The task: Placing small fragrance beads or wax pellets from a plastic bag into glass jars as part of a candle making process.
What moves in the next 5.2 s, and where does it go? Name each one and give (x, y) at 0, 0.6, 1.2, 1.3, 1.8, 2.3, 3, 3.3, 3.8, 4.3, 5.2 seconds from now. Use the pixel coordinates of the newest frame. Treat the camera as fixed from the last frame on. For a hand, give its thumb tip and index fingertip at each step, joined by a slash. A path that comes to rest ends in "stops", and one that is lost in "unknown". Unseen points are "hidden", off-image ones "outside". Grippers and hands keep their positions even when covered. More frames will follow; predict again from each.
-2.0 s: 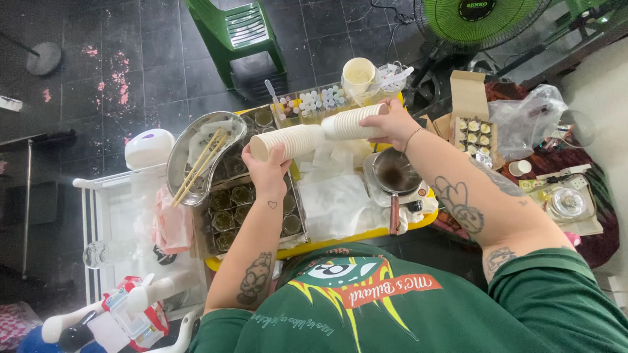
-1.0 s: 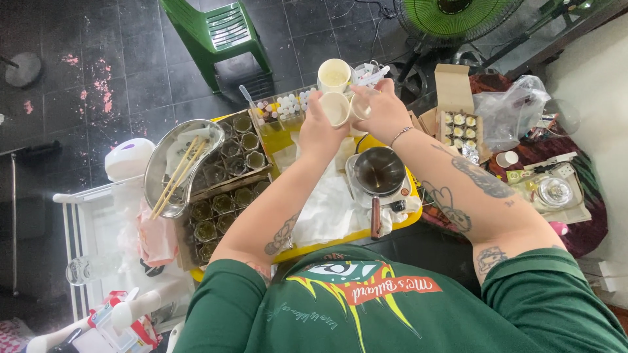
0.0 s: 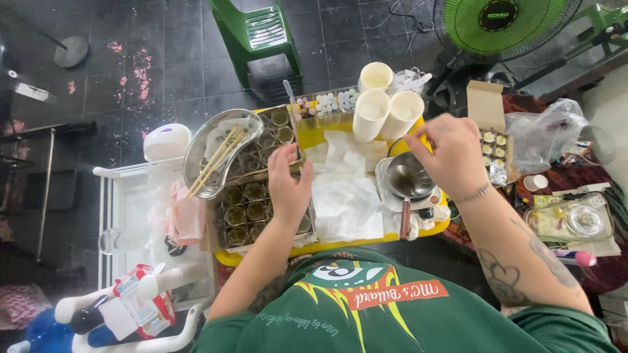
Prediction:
kidney-shaped steel tray: (217, 150) (217, 150) (223, 142) (228, 140) (232, 139) (226, 143) (215, 143) stops
small clear zip bag of yellow pellets: hidden hidden hidden hidden hidden hidden hidden hidden (282, 100) (306, 188) (305, 201)
left hand: (310, 163)/(295, 146) (264, 225)/(267, 228) (217, 178)/(211, 170) (215, 171)/(206, 163) (217, 168)/(209, 159) (222, 177)/(206, 163) (309, 107)/(294, 103) (297, 102)/(289, 102) (280, 107)/(274, 107) (295, 192)/(295, 184) (307, 196)/(304, 191)
right hand: (406, 145)/(418, 131) (325, 184)/(329, 187) (322, 225)/(324, 216) (329, 233)/(330, 223) (335, 237)/(335, 232) (333, 235)/(333, 229) (345, 235)/(343, 229) (359, 231)/(353, 226) (354, 227)/(348, 225) (323, 188)/(320, 162) (312, 204)/(310, 194)

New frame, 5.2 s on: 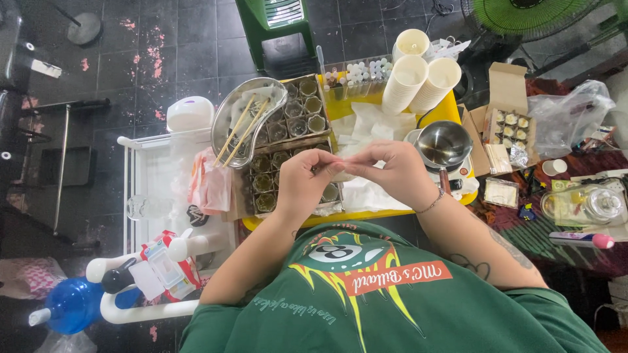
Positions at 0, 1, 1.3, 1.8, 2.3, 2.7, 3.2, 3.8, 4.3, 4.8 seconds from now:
small clear zip bag of yellow pellets: (339, 171) (352, 172) (350, 180) (346, 176) (354, 179) (353, 172) (344, 178) (335, 183) (343, 191) (347, 192)
left hand: (341, 167)/(337, 162) (353, 200)/(357, 181) (357, 202)/(357, 192) (356, 201)/(357, 187) (341, 190)/(344, 191) (345, 195)/(350, 174) (347, 199)/(350, 180) (340, 188)/(340, 185) (339, 194)/(342, 193) (339, 196)/(341, 192)
right hand: (350, 171)/(347, 163) (363, 161)/(362, 157) (359, 166)/(357, 162) (358, 168)/(357, 164) (364, 163)/(363, 158) (364, 165)/(366, 162) (357, 170)/(346, 153) (342, 186)/(346, 183) (361, 192)/(358, 190) (363, 199)/(357, 193)

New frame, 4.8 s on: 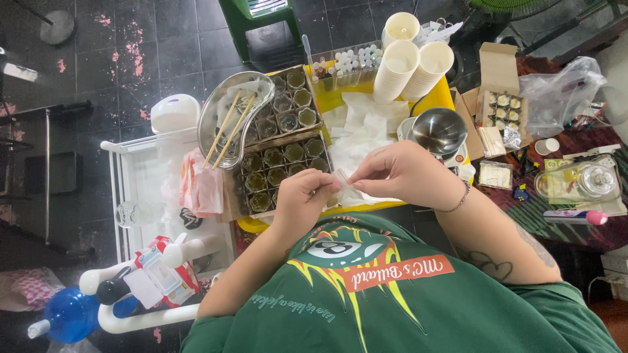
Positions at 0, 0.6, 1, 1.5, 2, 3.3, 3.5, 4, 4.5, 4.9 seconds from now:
small clear zip bag of yellow pellets: (343, 184) (339, 179) (339, 181) (332, 176) (335, 179) (336, 180) (338, 180) (336, 181) (341, 184) (337, 190)
left hand: (336, 188)/(337, 184) (344, 182)/(332, 187) (338, 182)/(339, 183) (336, 181)/(335, 187) (335, 183)/(336, 186) (353, 189)/(334, 155) (352, 192)/(341, 158) (351, 196)/(329, 144) (348, 200)/(307, 145) (347, 203)/(339, 149)
right hand: (361, 191)/(354, 185) (351, 187)/(352, 182) (349, 183)/(347, 177) (347, 176)/(343, 178) (343, 185)/(345, 185) (349, 180)/(357, 179) (350, 179)/(358, 179) (344, 218)/(332, 149) (343, 206)/(335, 168) (353, 199)/(351, 174)

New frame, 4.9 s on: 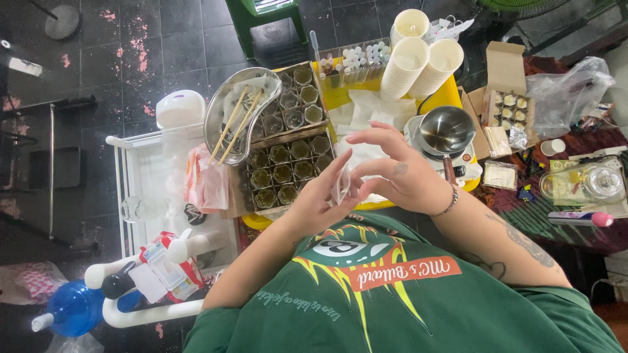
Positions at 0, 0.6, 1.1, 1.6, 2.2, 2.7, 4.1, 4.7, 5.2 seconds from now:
small clear zip bag of yellow pellets: (341, 187) (350, 197) (340, 174) (297, 114) (298, 111) (302, 111) stops
left hand: (351, 200)/(344, 146) (358, 217)/(368, 177) (340, 188)/(348, 159) (297, 123)/(296, 107) (300, 119)/(297, 105) (301, 119)/(300, 104) (300, 114)/(299, 107) stops
right hand: (358, 196)/(356, 171) (364, 191)/(367, 186) (357, 175)/(354, 162) (364, 178)/(364, 163) (365, 186)/(364, 174) (368, 187)/(367, 178) stops

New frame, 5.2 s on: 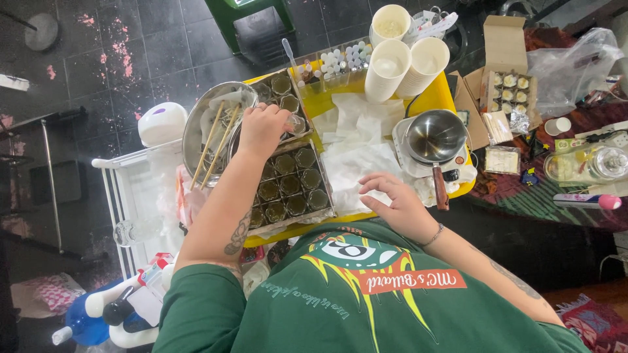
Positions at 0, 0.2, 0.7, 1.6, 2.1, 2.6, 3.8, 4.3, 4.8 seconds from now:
small clear zip bag of yellow pellets: (295, 124) (295, 124) (294, 123) (287, 119) (279, 103) (281, 98) (281, 98) (277, 88) (274, 76)
left hand: (289, 125)/(287, 118) (290, 126)/(286, 119) (290, 126)/(286, 120) (288, 126)/(281, 117) (281, 108)/(273, 102) (281, 104)/(271, 101) (281, 105)/(272, 103) (281, 96)/(267, 95) (274, 82)/(264, 83)

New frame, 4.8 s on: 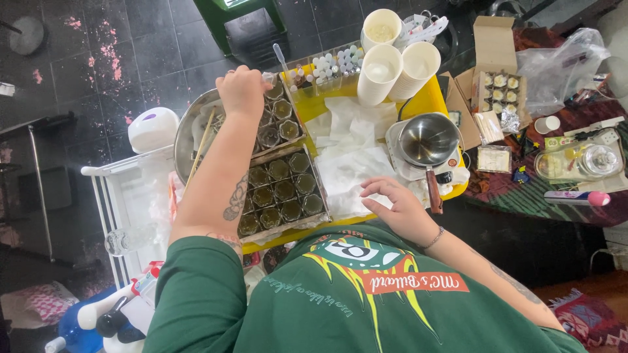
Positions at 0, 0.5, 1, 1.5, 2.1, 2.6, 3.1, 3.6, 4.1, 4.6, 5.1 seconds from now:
small clear zip bag of yellow pellets: (268, 79) (269, 81) (268, 77) (267, 75) (254, 83) (290, 163) (295, 158) stops
left hand: (269, 85)/(258, 86) (267, 86)/(258, 85) (266, 83)/(257, 83) (268, 83)/(256, 83) (260, 90)/(250, 94) (293, 171)/(284, 167) (294, 164)/(286, 164) (295, 162)/(292, 165) (294, 161)/(291, 165) stops
right hand: (366, 205)/(364, 198) (365, 205)/(364, 197) (365, 205)/(365, 197) (366, 205)/(365, 197) (367, 207)/(367, 200) (367, 212)/(365, 205) (370, 216)/(369, 208) stops

